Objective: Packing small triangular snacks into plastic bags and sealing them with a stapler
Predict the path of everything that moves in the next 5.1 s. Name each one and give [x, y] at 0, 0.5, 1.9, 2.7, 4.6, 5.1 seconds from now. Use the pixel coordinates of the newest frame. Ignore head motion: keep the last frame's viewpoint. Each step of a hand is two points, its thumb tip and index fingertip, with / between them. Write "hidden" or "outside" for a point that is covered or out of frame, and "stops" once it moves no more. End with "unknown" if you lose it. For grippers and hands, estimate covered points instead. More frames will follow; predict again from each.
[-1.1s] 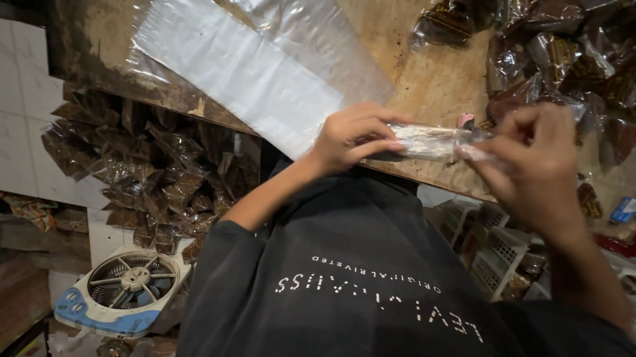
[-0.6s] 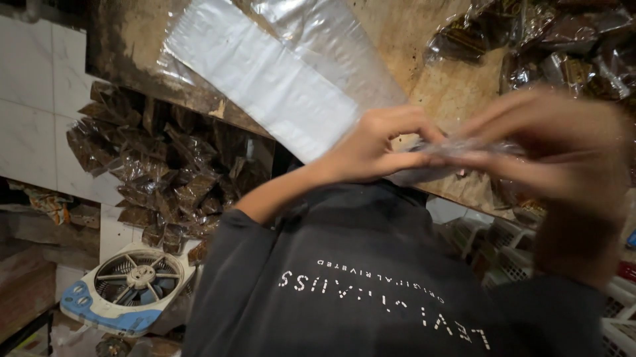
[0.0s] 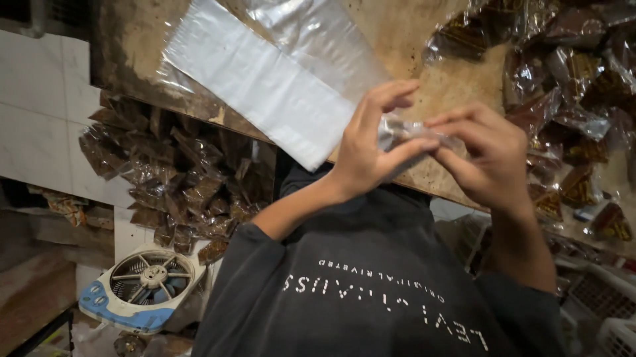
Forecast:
clear plastic snack bag: [412, 137] [422, 124] [417, 138] hidden hidden hidden
pink and black stapler: hidden hidden [496, 110] [435, 141] stops
left hand: [430, 136]/[419, 113] [428, 137]/[419, 108] [423, 148]/[427, 138] [332, 114]/[315, 77] [365, 118]/[354, 111] [365, 121]/[353, 110]
right hand: [424, 137]/[431, 124] [442, 95]/[418, 105] [480, 93]/[477, 100] outside unknown

